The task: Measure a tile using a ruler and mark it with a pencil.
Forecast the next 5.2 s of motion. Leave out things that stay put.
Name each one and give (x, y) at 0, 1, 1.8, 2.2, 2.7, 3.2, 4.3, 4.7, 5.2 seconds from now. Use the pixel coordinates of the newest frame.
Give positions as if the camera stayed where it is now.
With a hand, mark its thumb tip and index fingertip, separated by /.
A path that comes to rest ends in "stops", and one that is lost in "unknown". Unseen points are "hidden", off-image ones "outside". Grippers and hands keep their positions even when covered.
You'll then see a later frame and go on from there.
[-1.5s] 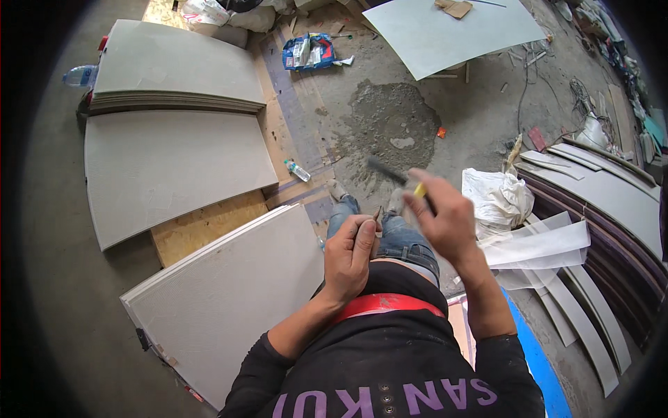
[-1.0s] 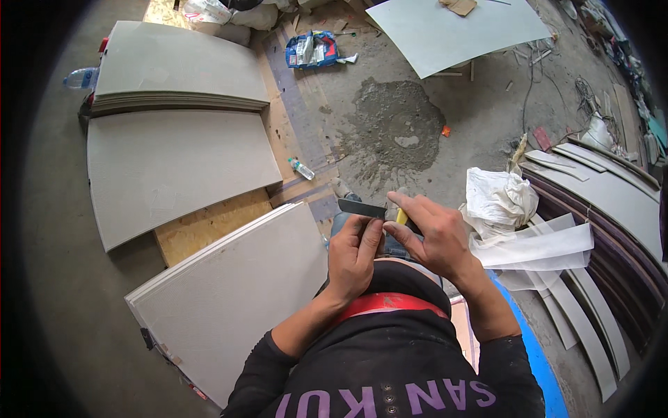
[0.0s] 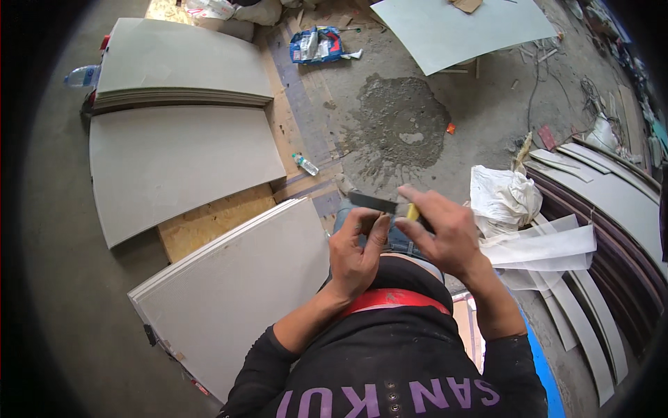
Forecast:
yellow and black utility knife: (405, 210) (395, 214) (419, 198) (398, 215) (396, 215) (402, 211) (399, 215) (421, 194) (418, 187)
left hand: (387, 222)/(382, 219) (378, 228)/(377, 227) (377, 227)/(383, 227) (378, 226)/(386, 229) (376, 223)/(383, 234) (373, 223)/(382, 227) (374, 224)/(384, 229) (380, 225)/(388, 233) (376, 221)/(387, 230)
right hand: (399, 225)/(405, 191) (389, 228)/(392, 199) (409, 211)/(414, 181) (392, 228)/(394, 196) (390, 231)/(392, 196) (398, 220)/(402, 193) (398, 223)/(400, 193) (413, 203)/(418, 179) (408, 203)/(410, 181)

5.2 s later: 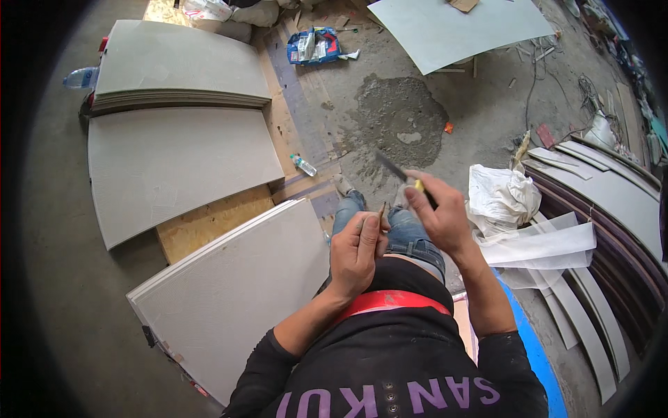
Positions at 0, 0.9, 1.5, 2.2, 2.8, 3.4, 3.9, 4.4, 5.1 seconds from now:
yellow and black utility knife: (414, 184) (419, 188) (414, 187) (419, 188) (421, 175) (425, 163) (394, 144) (192, 181) (143, 310)
left hand: (373, 218)/(384, 227) (367, 214)/(380, 226) (363, 216)/(380, 231) (366, 207)/(385, 228) (366, 203)/(384, 226) (357, 198)/(375, 218) (299, 191)/(317, 193) (230, 227)/(239, 221) (237, 255)/(243, 250)
right hand: (405, 199)/(407, 177) (411, 195)/(417, 169) (402, 207)/(407, 180) (411, 198)/(414, 177) (407, 194)/(410, 173) (413, 175)/(417, 167) (399, 147)/(400, 150) (191, 192)/(190, 185) (140, 276)/(137, 276)

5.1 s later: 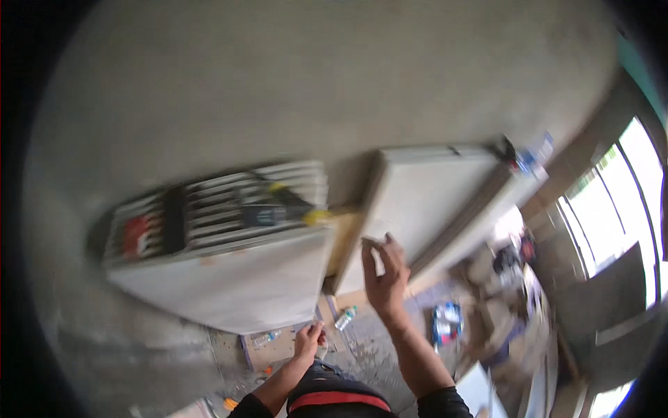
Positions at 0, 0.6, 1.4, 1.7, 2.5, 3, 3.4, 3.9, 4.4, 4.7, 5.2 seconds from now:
left hand: (320, 325)/(323, 330) (391, 347)/(396, 343) outside outside (349, 417)/(348, 412) (361, 410)/(358, 407) (373, 406)/(369, 402) (389, 413)/(384, 409) outside outside outside
right hand: (364, 256)/(364, 246) outside outside/(300, 417) outside outside outside outside outside outside outside outside

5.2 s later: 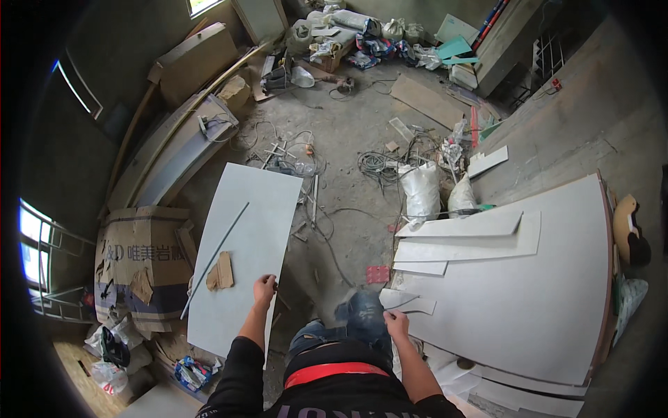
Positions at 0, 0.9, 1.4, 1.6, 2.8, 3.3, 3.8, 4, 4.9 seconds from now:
left hand: (274, 277)/(276, 280) (312, 209)/(312, 216) (328, 119)/(325, 122) (317, 110)/(316, 114) (386, 228)/(386, 227) (370, 287)/(371, 288) (398, 351)/(396, 346) (378, 368)/(381, 361) outside/(404, 417)
right hand: (386, 311)/(387, 314) (413, 182)/(411, 181) (402, 150)/(405, 155) (386, 118)/(387, 121) (334, 151)/(336, 150) (304, 211)/(305, 207) (273, 371)/(270, 365) (279, 397)/(275, 394) outside

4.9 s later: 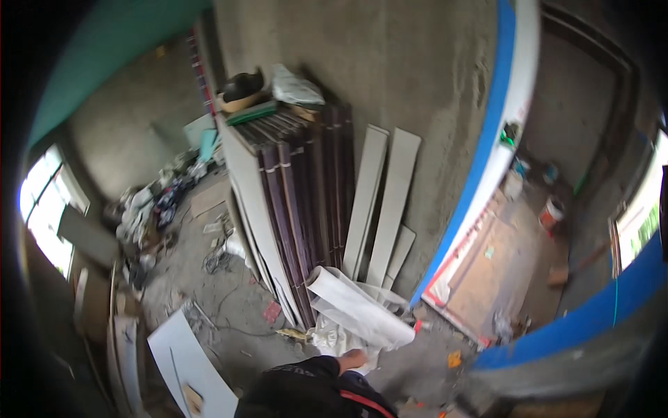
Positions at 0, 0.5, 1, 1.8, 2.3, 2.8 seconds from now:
left hand: (369, 362)/(365, 360) (371, 370)/(370, 372) (391, 325)/(391, 325) (429, 309)/(424, 308) (515, 242)/(513, 246) (507, 225)/(498, 229)
right hand: (400, 392)/(407, 393) (442, 352)/(446, 348) (458, 350)/(462, 351) (497, 314)/(495, 320) (531, 290)/(530, 295) (550, 274)/(549, 279)

